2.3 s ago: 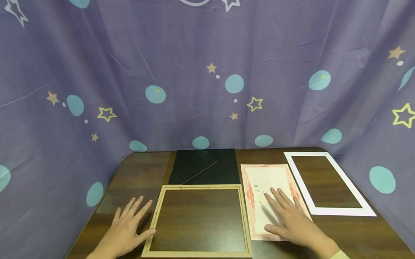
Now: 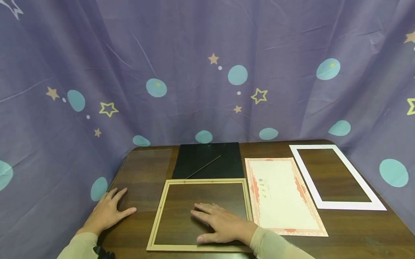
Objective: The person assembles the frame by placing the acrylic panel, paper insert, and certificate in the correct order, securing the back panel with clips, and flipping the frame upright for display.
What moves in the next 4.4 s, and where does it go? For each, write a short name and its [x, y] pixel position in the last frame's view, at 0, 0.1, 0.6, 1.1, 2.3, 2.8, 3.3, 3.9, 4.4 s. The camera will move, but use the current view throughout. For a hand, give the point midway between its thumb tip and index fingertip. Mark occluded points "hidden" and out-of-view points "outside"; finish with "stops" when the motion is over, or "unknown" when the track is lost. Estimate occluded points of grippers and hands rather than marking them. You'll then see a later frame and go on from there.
left hand: [126, 199] [126, 200] [125, 201] [125, 202] [121, 194] [120, 191] [125, 199] [122, 210] [123, 214]

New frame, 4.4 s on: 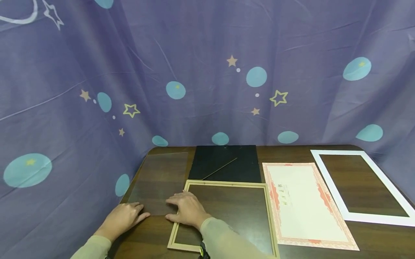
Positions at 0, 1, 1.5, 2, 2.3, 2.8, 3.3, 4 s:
clear acrylic panel: [159, 182] [160, 186] [161, 185] [160, 185] [159, 186] [158, 186] [156, 180] [178, 160]
left hand: [142, 211] [138, 208] [135, 198] [132, 194] [135, 194] [129, 190] [125, 180] [144, 166]
right hand: [161, 209] [162, 215] [162, 214] [162, 215] [162, 214] [162, 215] [161, 209] [218, 180]

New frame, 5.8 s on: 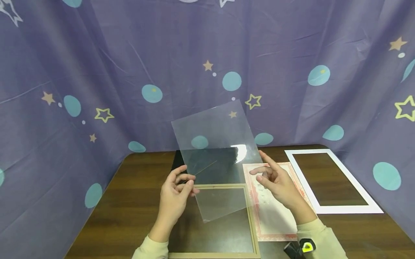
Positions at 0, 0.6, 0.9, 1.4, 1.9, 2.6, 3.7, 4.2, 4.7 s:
clear acrylic panel: [222, 160] [216, 160] [208, 162] [210, 164] [217, 155] [230, 162] [218, 179] [226, 167] [229, 163]
left hand: [186, 173] [187, 176] [193, 179] [207, 198] [192, 205] [192, 192] [173, 190] [165, 177] [177, 176]
right hand: [254, 164] [250, 165] [245, 166] [248, 166] [252, 163] [255, 162] [235, 179] [243, 169] [248, 163]

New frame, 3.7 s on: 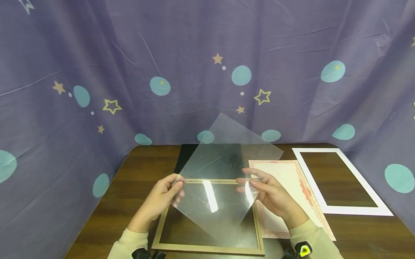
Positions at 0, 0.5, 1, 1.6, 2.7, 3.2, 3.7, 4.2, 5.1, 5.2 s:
clear acrylic panel: [225, 175] [234, 164] [238, 159] [230, 160] [213, 189] [211, 201] [213, 208] [215, 211] stops
left hand: [180, 184] [172, 171] [184, 170] [189, 173] [163, 185] [167, 196] [170, 204] [174, 208] stops
right hand: [243, 176] [251, 166] [257, 160] [252, 165] [255, 180] [254, 194] [252, 200] [254, 204] [252, 207] [251, 207]

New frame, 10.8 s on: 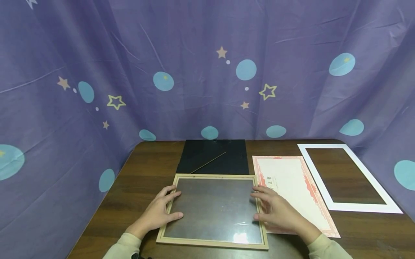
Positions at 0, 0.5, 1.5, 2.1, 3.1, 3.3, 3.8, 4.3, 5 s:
left hand: [178, 203] [178, 205] [177, 205] [175, 206] [175, 207] [178, 205] [211, 213] [226, 212] [240, 206]
right hand: [247, 206] [245, 213] [244, 212] [245, 210] [245, 209] [257, 199] [319, 189] [334, 209] [316, 199]

